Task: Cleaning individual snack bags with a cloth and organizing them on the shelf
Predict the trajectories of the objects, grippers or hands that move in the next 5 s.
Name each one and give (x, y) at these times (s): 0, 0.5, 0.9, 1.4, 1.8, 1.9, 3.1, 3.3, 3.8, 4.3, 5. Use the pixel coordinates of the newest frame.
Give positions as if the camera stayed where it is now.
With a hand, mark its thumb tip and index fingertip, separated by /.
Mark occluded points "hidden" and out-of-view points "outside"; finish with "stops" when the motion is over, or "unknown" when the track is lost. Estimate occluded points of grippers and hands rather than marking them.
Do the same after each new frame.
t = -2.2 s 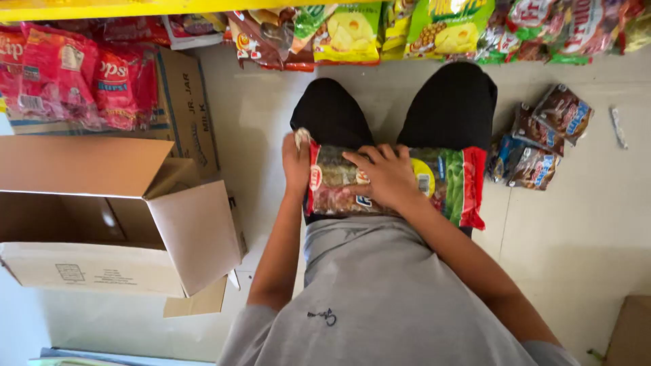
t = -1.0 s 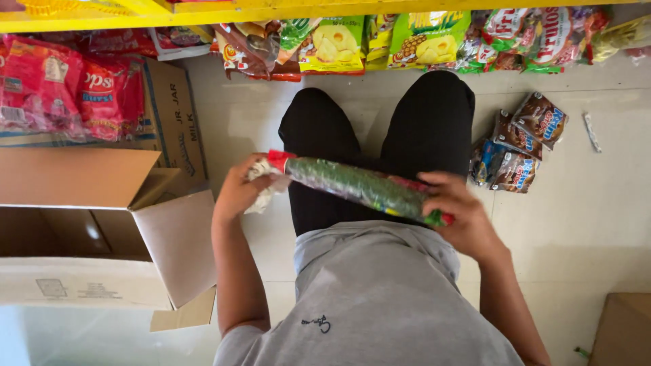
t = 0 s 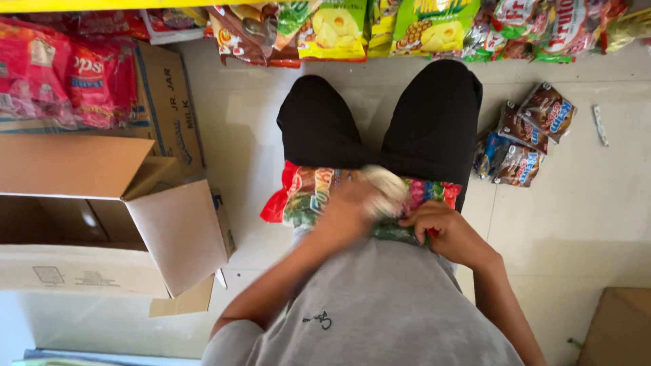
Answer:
white cleaning cloth: (384, 190) (286, 167) (325, 138) (328, 119) (380, 127) (340, 124) (300, 133) (290, 149) (389, 137) (309, 108) (291, 135)
long Funky Pillar jelly bag: (361, 203) (368, 186) (371, 172) (372, 170) (370, 170) (371, 170) (376, 166) (376, 172) (372, 169) (374, 171) (369, 164)
left hand: (383, 210)/(385, 194) (299, 175)/(288, 154) (337, 164)/(333, 143) (337, 135)/(338, 124) (384, 149)/(380, 142) (354, 127)/(348, 120) (303, 137)/(296, 134) (296, 159)/(286, 149) (410, 171)/(407, 161) (313, 119)/(308, 116) (304, 154)/(292, 133)
right hand: (431, 238)/(423, 242) (423, 195)/(447, 193) (428, 194)/(437, 188) (428, 199)/(439, 184) (424, 203)/(436, 187) (424, 202)/(437, 186) (426, 200)/(441, 181) (426, 201)/(449, 177) (423, 196)/(447, 168) (426, 196)/(451, 167) (421, 188)/(463, 132)

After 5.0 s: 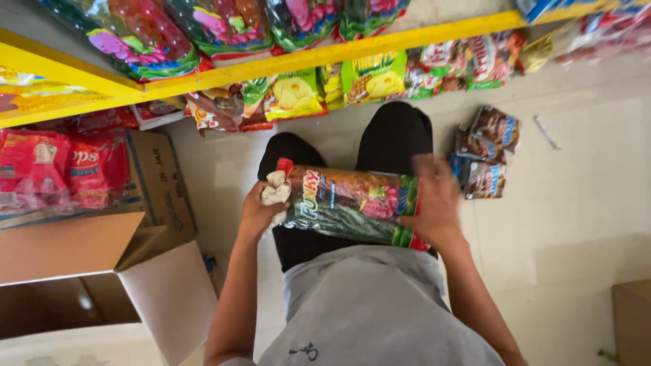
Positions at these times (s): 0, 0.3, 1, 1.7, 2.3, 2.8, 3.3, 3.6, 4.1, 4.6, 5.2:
white cleaning cloth: (276, 191) (278, 185) (282, 176) (278, 176) (279, 178) (288, 173) (277, 172) (279, 170) stops
long Funky Pillar jelly bag: (351, 205) (351, 203) outside outside outside outside outside stops
left hand: (289, 206)/(276, 190) (281, 205)/(276, 187) (290, 187)/(277, 175) (286, 186)/(272, 174) (287, 188)/(275, 176) (296, 185)/(286, 171) (287, 176)/(275, 167) (291, 175)/(278, 164) (288, 179)/(277, 168) stops
right hand: (397, 218)/(419, 163) (348, 211)/(354, 147) outside outside outside (364, 15)/outside (469, 119)/(508, 128) (487, 156)/(490, 159) (509, 143)/(508, 159) (501, 132)/(507, 152) (498, 141)/(499, 159)

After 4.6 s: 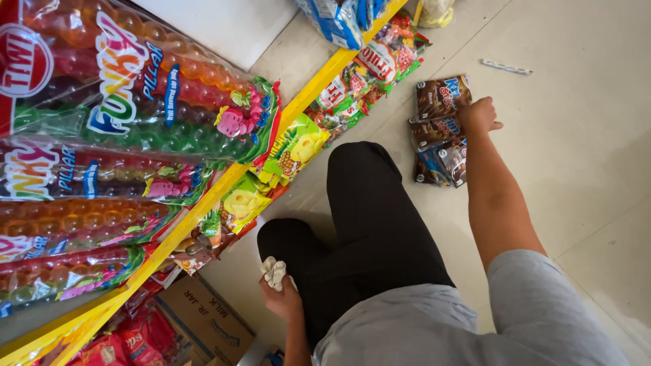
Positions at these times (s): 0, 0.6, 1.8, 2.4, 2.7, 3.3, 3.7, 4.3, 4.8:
white cleaning cloth: (274, 272) (274, 274) (274, 277) (374, 252) (328, 148) (291, 241) (359, 242) (324, 231) (343, 209)
brown Krim chocolate snack bag: (444, 97) (444, 97) (425, 133) (436, 226) (507, 239) (408, 253) (382, 230) (376, 251) (378, 254)
left hand: (284, 276)/(269, 272) (284, 278)/(271, 272) (282, 278)/(273, 274) (395, 265)/(380, 256) (353, 175)/(348, 167) (287, 237)/(279, 232) (371, 252)/(378, 243) (332, 241)/(318, 230) (350, 221)/(345, 209)
right hand: (455, 95)/(477, 107) (460, 103)/(476, 115) (434, 141)/(431, 141) (465, 237)/(469, 233) (542, 264)/(541, 249) (429, 266)/(440, 250) (409, 248)/(412, 254) (394, 266)/(403, 281) (390, 265)/(402, 280)

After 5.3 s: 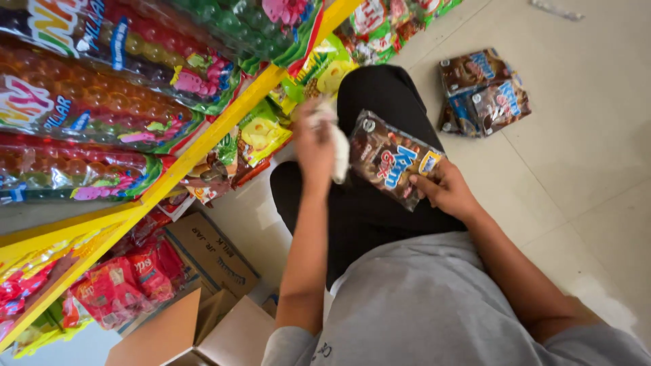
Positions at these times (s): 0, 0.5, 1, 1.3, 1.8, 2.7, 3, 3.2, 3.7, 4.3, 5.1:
white cleaning cloth: (334, 142) (371, 135) (417, 170) (366, 145) (369, 156) (341, 172) (399, 185) (369, 173) (354, 177) (370, 194) (367, 184)
brown Krim chocolate snack bag: (395, 160) (401, 168) (391, 158) (399, 161) (400, 159) (407, 150) (400, 169) (405, 177) (404, 173) (414, 178) (396, 166)
left hand: (327, 120)/(317, 99) (366, 172)/(350, 158) (418, 189)/(414, 163) (404, 163)/(415, 140) (403, 167)/(408, 155) (342, 163)/(319, 143) (408, 180)/(423, 165) (354, 160)/(365, 137) (348, 166)/(344, 150) (375, 184)/(372, 170) (403, 188)/(417, 178)
right hand: (413, 176)/(420, 192) (414, 178)/(419, 186) (419, 184)/(423, 179) (416, 180)/(419, 182) (417, 178)/(424, 190) (431, 170)/(435, 158) (433, 167)/(432, 151) (426, 173)/(427, 155) (428, 166)/(427, 151) (431, 178)/(437, 173) (412, 192)/(415, 187)

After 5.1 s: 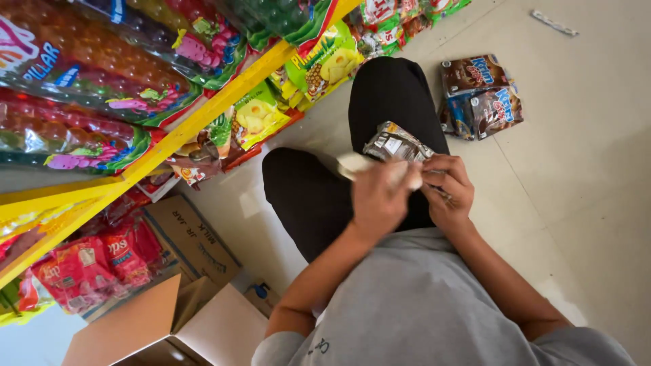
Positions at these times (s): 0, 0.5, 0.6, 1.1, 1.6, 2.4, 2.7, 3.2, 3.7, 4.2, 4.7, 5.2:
white cleaning cloth: (371, 169) (373, 178) (358, 168) (378, 121) (384, 118) (381, 145) (401, 156) (406, 177) (372, 183) (371, 181) (379, 186) (379, 181)
brown Krim chocolate snack bag: (402, 153) (408, 148) (406, 147) (413, 148) (420, 150) (415, 149) (420, 157) (405, 168) (404, 160) (400, 159) (401, 157) (415, 172)
left hand: (408, 175)/(423, 166) (364, 178)/(371, 162) (357, 168)/(357, 152) (378, 128)/(379, 104) (394, 128)/(398, 115) (396, 149)/(376, 124) (438, 178)/(437, 161) (450, 210)/(452, 184) (387, 178)/(369, 156) (411, 184)/(421, 170) (412, 185)/(422, 177) (387, 170)/(380, 152)
right hand: (416, 180)/(419, 175) (412, 182)/(409, 174) (411, 182)/(408, 173) (413, 185)/(409, 179) (423, 166)/(447, 136) (443, 157)/(446, 140) (462, 131)/(433, 116) (444, 130)/(399, 124) (417, 184)/(424, 127) (420, 164)/(424, 146) (422, 163)/(424, 146) (414, 139)/(426, 120)

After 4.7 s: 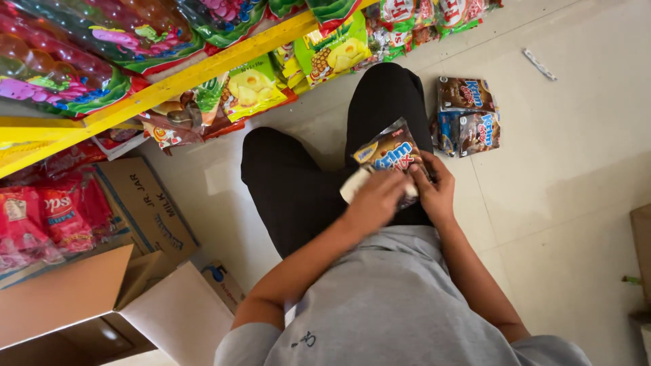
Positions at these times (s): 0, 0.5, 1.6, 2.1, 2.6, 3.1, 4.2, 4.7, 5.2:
white cleaning cloth: (366, 184) (366, 179) (356, 183) (386, 197) (381, 197) (392, 194) (365, 186) (334, 183) (293, 181)
brown Krim chocolate snack bag: (392, 160) (403, 176) (403, 193) (406, 197) (408, 199) (427, 193) (405, 191) (381, 183) (325, 198)
left hand: (399, 188)/(410, 182) (375, 170)/(372, 151) (360, 188)/(358, 178) (383, 197)/(390, 184) (383, 196)/(392, 188) (410, 223)/(417, 180) (388, 195)/(391, 166) (344, 179)/(323, 164) (267, 166)/(270, 156)
right hand: (411, 168)/(415, 153) (409, 144)/(421, 128) (428, 176)/(431, 176) (417, 185)/(420, 185) (417, 189)/(418, 189) (430, 185)/(432, 184) (402, 192)/(408, 189) (390, 183)/(394, 180) (329, 189)/(331, 186)

